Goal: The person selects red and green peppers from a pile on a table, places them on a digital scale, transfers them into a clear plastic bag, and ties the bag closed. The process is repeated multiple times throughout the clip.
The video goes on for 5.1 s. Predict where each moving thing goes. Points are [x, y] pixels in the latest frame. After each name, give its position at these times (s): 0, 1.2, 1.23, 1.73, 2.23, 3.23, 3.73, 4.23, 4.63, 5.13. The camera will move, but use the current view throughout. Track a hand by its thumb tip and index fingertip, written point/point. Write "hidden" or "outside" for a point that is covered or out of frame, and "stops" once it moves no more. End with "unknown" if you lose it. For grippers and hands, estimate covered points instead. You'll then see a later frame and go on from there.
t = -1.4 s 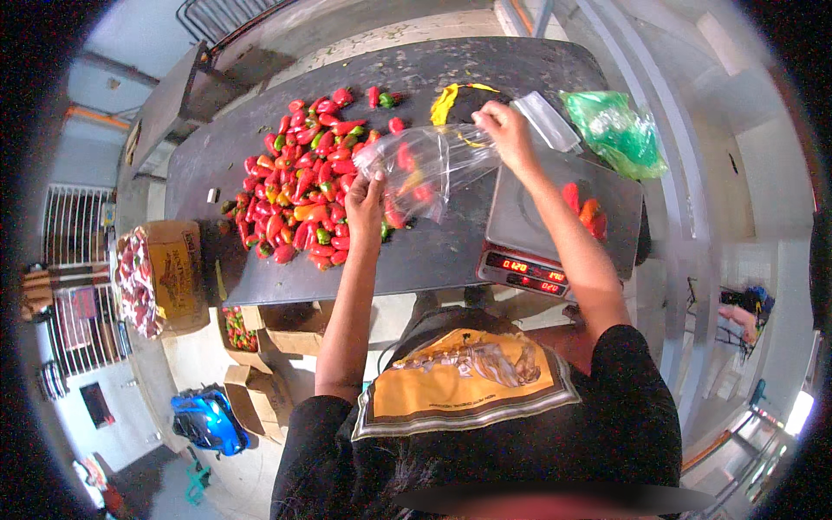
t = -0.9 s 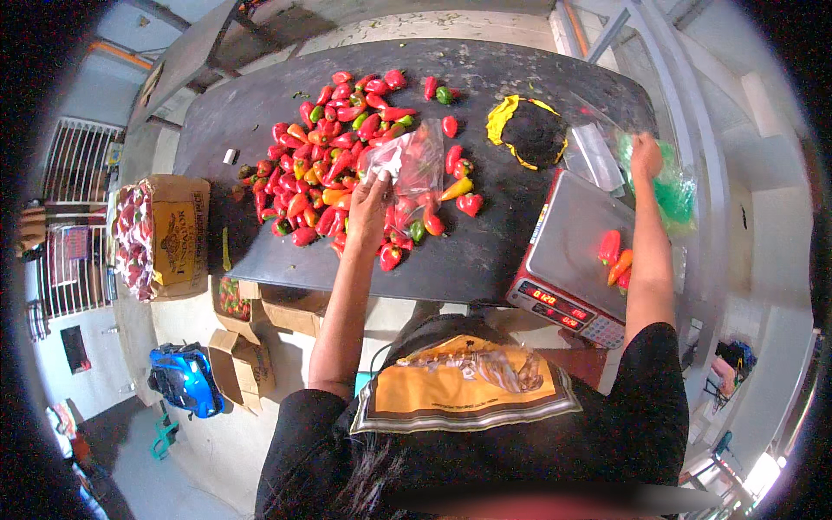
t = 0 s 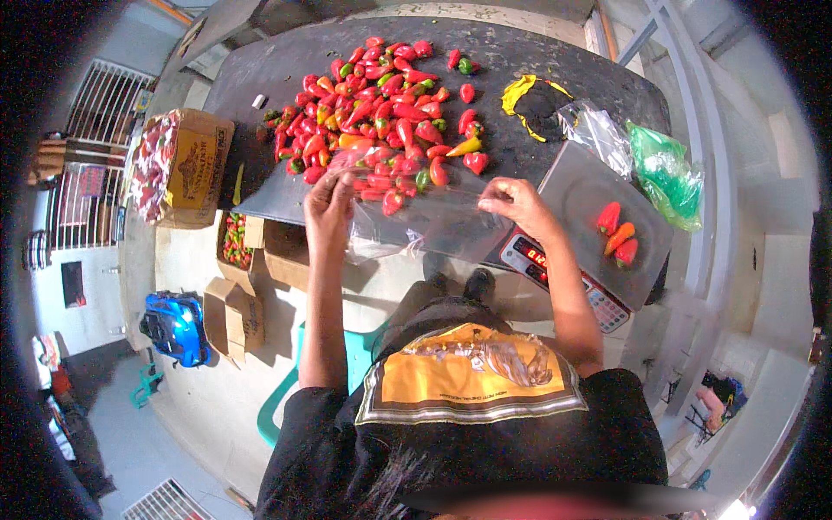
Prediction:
clear plastic bag: [413, 205] [387, 249] [387, 249] [381, 246] [363, 224] [443, 263] [449, 277] [457, 266] [445, 268] [443, 275]
left hand: [353, 174]/[361, 175] [296, 232]/[301, 226] [296, 232]/[301, 225] [275, 224]/[287, 238] [277, 216]/[267, 209] [436, 241]/[437, 250] [433, 274]/[437, 272] [439, 268]/[456, 260] [403, 231]/[418, 248] [427, 269]/[427, 258]
right hand: [481, 206]/[483, 205] [525, 219]/[523, 218] [528, 220]/[525, 220] [517, 197]/[515, 208] [499, 189]/[497, 195] [454, 260]/[465, 267] [481, 242]/[470, 250] [501, 214]/[490, 230] [496, 248]/[484, 251] [587, 232]/[594, 224]

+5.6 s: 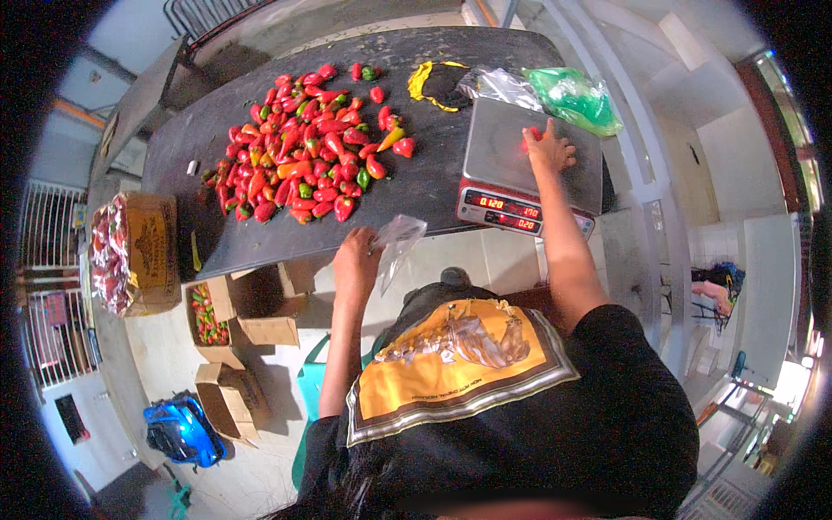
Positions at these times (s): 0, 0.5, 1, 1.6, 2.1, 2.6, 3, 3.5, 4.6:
clear plastic bag: [398, 240] [410, 225] [414, 203] [398, 186] [404, 173] [385, 163] [399, 173] [365, 206] [365, 220]
bunch of three red and orange peppers: [537, 139] [536, 137] [480, 137] [414, 201] [405, 180] [390, 164] [387, 170] [365, 218] [375, 254]
left hand: [381, 248]/[372, 239] [399, 230]/[385, 220] [401, 207]/[389, 203] [405, 204]/[400, 186] [409, 227]/[402, 223] [454, 197]/[447, 194] [420, 177]/[417, 179] [356, 175]/[357, 172] [371, 212]/[387, 211]
right hand: [523, 132]/[554, 121] [521, 145]/[537, 133] [510, 124]/[472, 116] [411, 184]/[386, 194] [433, 163]/[405, 163] [424, 162]/[398, 149] [380, 184]/[380, 165] [379, 179]/[376, 167] [328, 112]/[323, 121]

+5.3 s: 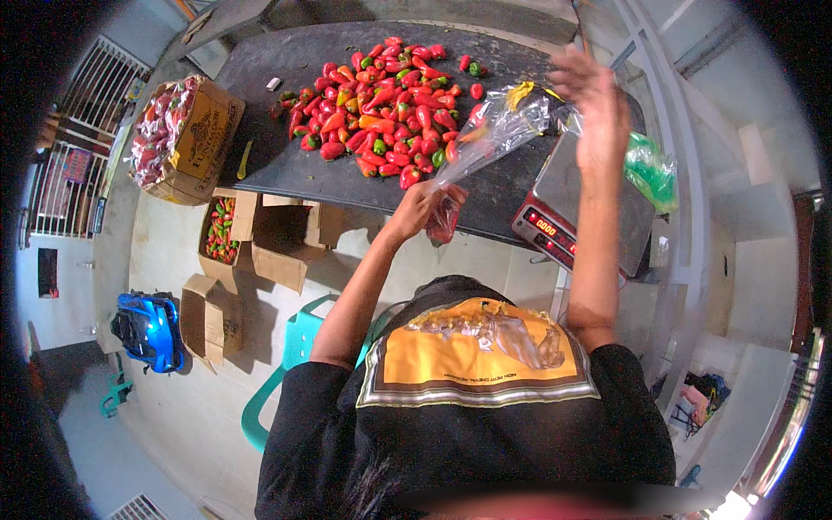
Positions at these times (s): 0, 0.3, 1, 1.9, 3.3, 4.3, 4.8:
clear plastic bag: [452, 192] [450, 199] [443, 195] [440, 236] [451, 142] [462, 167] [514, 151]
bunch of three red and orange peppers: [445, 216] [443, 218] [422, 231] [437, 242] [456, 140] [454, 172] [518, 153]
left hand: [446, 187]/[459, 199] [448, 190]/[458, 198] [426, 214]/[424, 208] [437, 224]/[439, 214] [434, 127]/[434, 129] [458, 160]/[459, 154] [503, 135]/[500, 134]
right hand: [602, 70]/[565, 54] [485, 159]/[466, 124] [520, 172]/[523, 131] [451, 208]/[439, 186] [444, 190]/[448, 192] [498, 185]/[505, 187] [488, 174]/[474, 190]

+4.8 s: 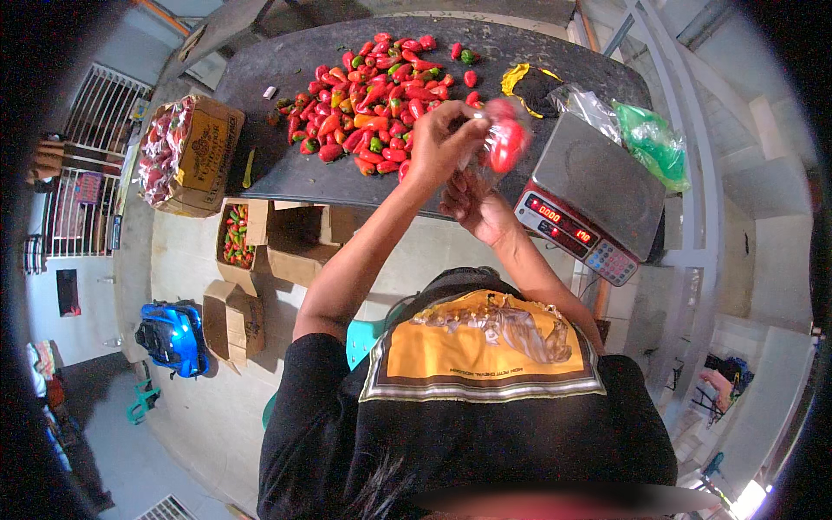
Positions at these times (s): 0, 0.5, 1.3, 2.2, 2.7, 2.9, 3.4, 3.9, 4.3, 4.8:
clear plastic bag: [499, 139] [507, 204] [500, 205] [515, 151] [504, 143] [510, 142] [505, 157] [499, 196] [498, 194] [504, 200]
bunch of three red and orange peppers: [504, 140] [508, 206] [500, 210] [513, 155] [506, 143] [510, 144] [504, 156] [499, 200] [498, 198] [504, 205]
left hand: [484, 124]/[482, 122] [495, 175]/[489, 172] [475, 191]/[475, 184] [489, 140]/[491, 142] [486, 142]/[487, 148] [487, 141]/[487, 146] [485, 166]/[482, 160] [492, 178]/[490, 172] [489, 177]/[487, 172] [497, 176]/[497, 173]
right hand: [476, 166]/[463, 183] [505, 151]/[495, 151] [504, 174]/[503, 168] [513, 159]/[492, 139] [500, 168]/[485, 154] [497, 154]/[485, 144] [497, 169]/[500, 174] [503, 160]/[511, 175] [502, 157]/[504, 173] [507, 155]/[502, 158]

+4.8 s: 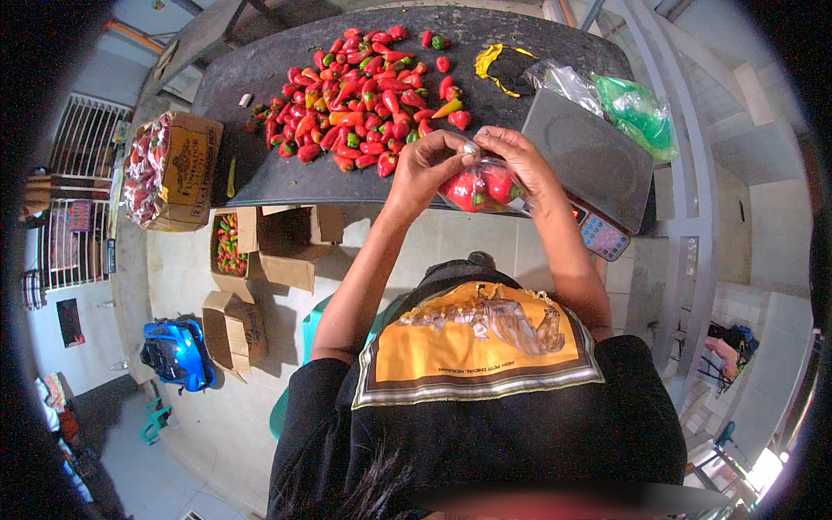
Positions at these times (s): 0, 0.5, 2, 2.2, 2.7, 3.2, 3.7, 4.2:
clear plastic bag: [481, 182] [480, 157] [475, 124] [482, 144] [478, 166] [465, 166] [465, 177] [481, 175]
bunch of three red and orange peppers: [481, 187] [480, 156] [471, 124] [482, 143] [478, 166] [466, 172] [466, 181] [481, 176]
left hand: [471, 158]/[470, 154] [462, 135]/[464, 133] [478, 160]/[478, 131] [472, 161]/[470, 142] [473, 160]/[466, 157] [459, 153]/[451, 151] [457, 163]/[453, 156] [477, 171]/[475, 159]
right hand: [480, 136]/[475, 139] [476, 137]/[459, 130] [482, 134]/[483, 124] [484, 154]/[485, 148] [480, 160]/[480, 153] [468, 147]/[469, 138] [468, 156]/[477, 149] [486, 162]/[479, 155]

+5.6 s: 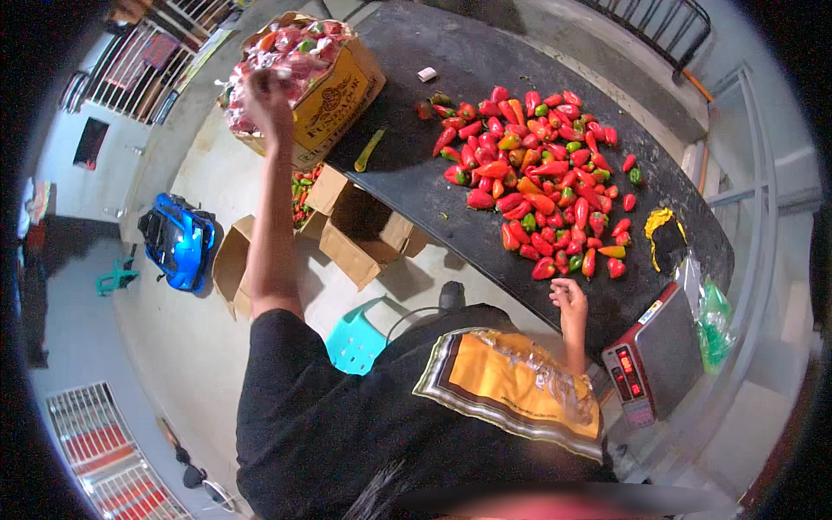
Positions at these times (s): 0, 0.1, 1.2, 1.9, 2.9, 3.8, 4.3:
red pepper: hidden hidden [581, 226] [565, 211] [663, 364] [656, 356] [656, 356]
red pepper: hidden hidden hidden hidden [568, 174] [599, 243] [660, 350]
long yellow-orange pepper: [611, 251] [611, 251] [611, 251] [611, 251] [611, 251] [663, 392] [666, 381]
left hand: [295, 78]/[296, 78] [278, 62]/[275, 63] [375, 194]/[377, 186] [436, 241]/[440, 234] [576, 192]/[577, 183] [597, 254]/[608, 235] [653, 352]/[671, 346]
right hand: [556, 288]/[553, 281] [557, 289]/[554, 283] [576, 229]/[582, 221] [552, 216]/[567, 211] [673, 356]/[677, 361] [664, 383]/[670, 381] [673, 378]/[678, 376]

